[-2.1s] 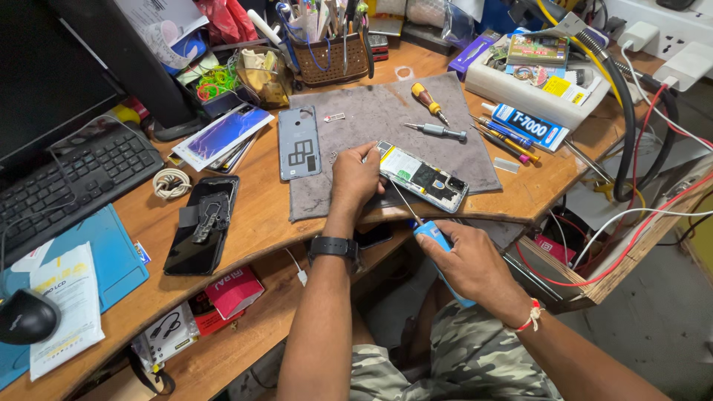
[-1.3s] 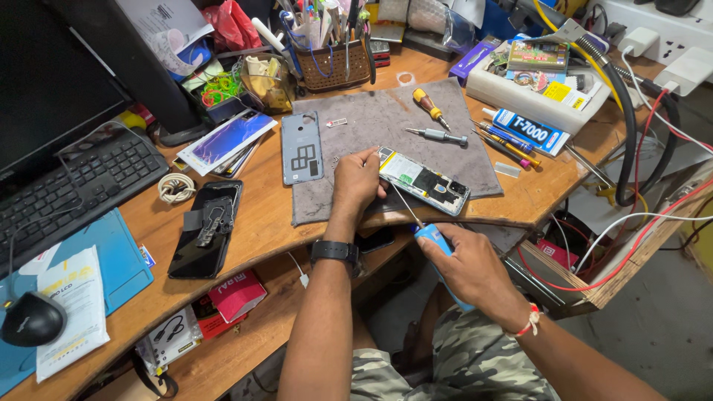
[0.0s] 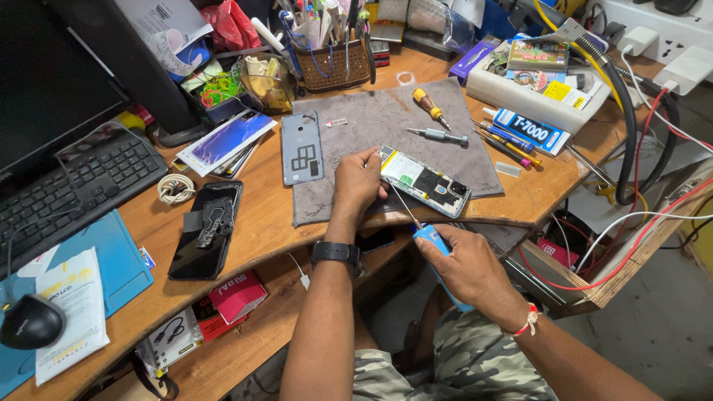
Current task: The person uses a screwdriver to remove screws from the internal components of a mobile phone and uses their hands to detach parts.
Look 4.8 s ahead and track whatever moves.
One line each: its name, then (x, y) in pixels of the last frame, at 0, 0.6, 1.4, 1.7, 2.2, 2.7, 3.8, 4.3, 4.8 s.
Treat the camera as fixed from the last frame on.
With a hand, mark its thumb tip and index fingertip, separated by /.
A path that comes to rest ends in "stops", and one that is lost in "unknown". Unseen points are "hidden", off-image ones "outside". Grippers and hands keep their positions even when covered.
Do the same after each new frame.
blue electric rotary tool with metal shaft: (436, 248) (438, 248) (473, 274) (468, 308) (466, 354) (470, 272) stops
left hand: (378, 155)/(382, 149) (379, 155)/(382, 148) (382, 166)/(370, 159) (431, 241)/(430, 243) (261, 243)/(275, 252) (432, 257)/(397, 222) (441, 243)/(422, 209) (441, 242)/(427, 212) (441, 244)/(429, 213)
right hand: (420, 241)/(424, 234) (423, 242)/(427, 233) (464, 256)/(457, 258) (463, 294)/(445, 283) (452, 342)/(440, 337) (455, 247)/(456, 263) (448, 245)/(449, 263) stops

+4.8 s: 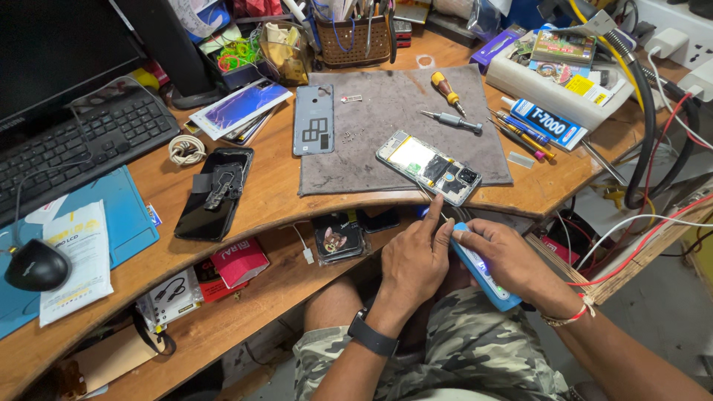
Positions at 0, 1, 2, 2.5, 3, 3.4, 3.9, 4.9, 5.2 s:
blue electric rotary tool with metal shaft: (475, 256) (461, 248) (452, 244) (448, 244) (442, 241) (440, 240) stops
left hand: (452, 226)/(442, 195) (438, 219)/(432, 190) (427, 214)/(425, 186) (425, 214)/(423, 186) (419, 213)/(419, 186) (417, 211)/(416, 185) (415, 211)/(415, 183) stops
right hand: (458, 232)/(458, 249) (446, 227)/(450, 242) (435, 223)/(438, 235) (433, 222)/(436, 233) (427, 221)/(429, 230) (425, 221)/(429, 229) (421, 219)/(426, 229) stops

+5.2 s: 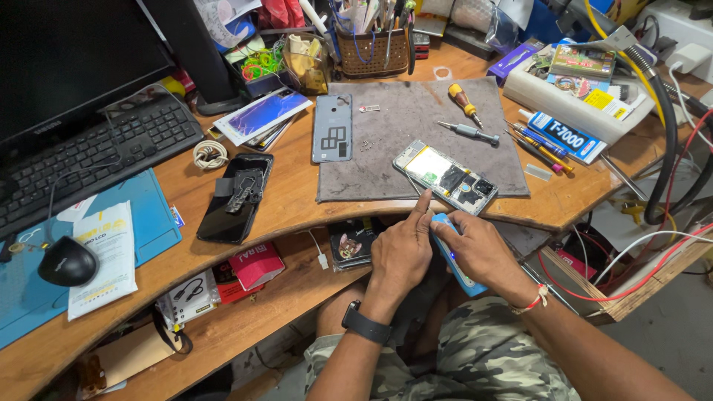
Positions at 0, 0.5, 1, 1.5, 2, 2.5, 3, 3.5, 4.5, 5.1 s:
blue electric rotary tool with metal shaft: (449, 245) (448, 245) (452, 244) (457, 294) (489, 246) (486, 196) (486, 197) (483, 195) stops
left hand: (427, 214)/(428, 189) (426, 213)/(428, 189) (429, 216)/(427, 187) (382, 234)/(392, 248) (359, 242)/(363, 247) (453, 244)/(429, 197) (453, 232)/(427, 172) stops
right hand: (433, 223)/(439, 233) (433, 222)/(439, 233) (435, 227)/(445, 236) (439, 300)/(441, 278) (474, 236)/(470, 232) (479, 209)/(478, 176) (478, 211)/(480, 177) (474, 209)/(480, 177) stops

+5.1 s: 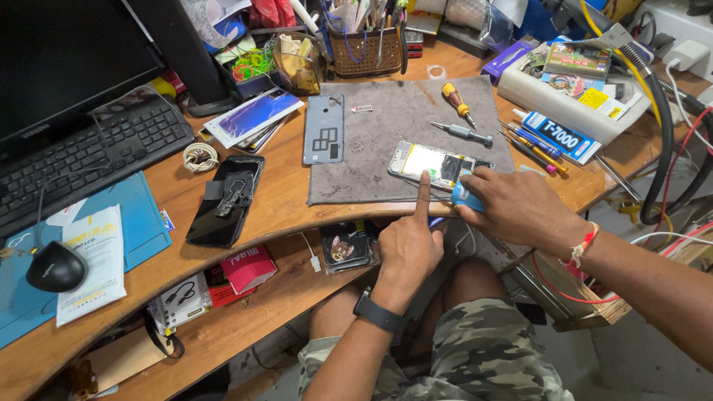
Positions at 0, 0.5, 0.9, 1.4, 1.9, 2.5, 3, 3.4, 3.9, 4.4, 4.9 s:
blue electric rotary tool with metal shaft: (469, 197) (466, 199) (463, 200) (460, 202) (457, 206) (460, 222) (554, 241) (529, 265) (485, 253) (474, 257) (470, 261)
opened phone with exposed internals: (439, 167) (440, 168) (440, 167) (439, 168) (442, 169) (451, 169) (453, 177) (458, 160) (448, 166) (443, 165) (442, 166)
left hand: (443, 233)/(414, 170) (442, 232)/(414, 170) (441, 232)/(413, 170) (442, 231)/(413, 170) (441, 232)/(415, 171) (431, 233)/(396, 177) (429, 189)/(429, 141) (459, 197)/(416, 150) (405, 202)/(392, 166) (410, 205)/(390, 166) (411, 204)/(392, 169)
right hand: (460, 212)/(466, 178) (457, 213)/(465, 180) (454, 214)/(465, 185) (449, 215)/(458, 186) (447, 217)/(460, 188) (448, 224)/(463, 208) (568, 215)/(543, 220) (518, 239)/(505, 251) (471, 251)/(475, 242) (459, 256)/(466, 244) (455, 259)/(461, 247)

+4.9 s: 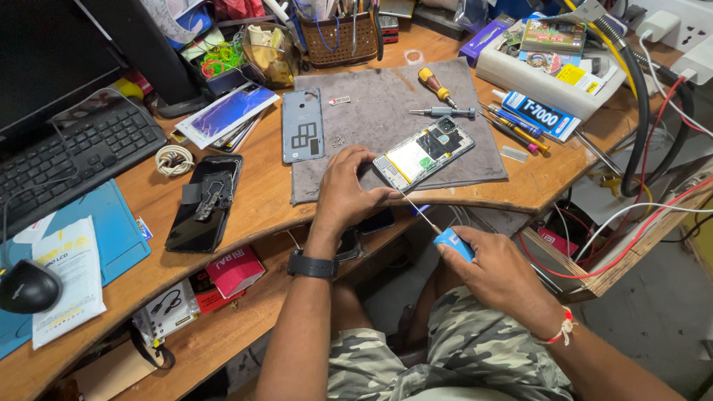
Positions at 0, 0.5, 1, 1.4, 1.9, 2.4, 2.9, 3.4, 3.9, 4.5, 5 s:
left hand: (395, 196)/(374, 161) (393, 195)/(375, 159) (393, 196)/(374, 158) (393, 193)/(376, 155) (414, 207)/(383, 166) stops
right hand: (442, 248)/(447, 235) (444, 250)/(450, 245) (442, 254)/(450, 243) (440, 259)/(449, 245) (448, 253)/(462, 246) (447, 251)/(463, 246) (441, 249)/(459, 241) (440, 250)/(458, 240) (442, 247)/(456, 233) stops

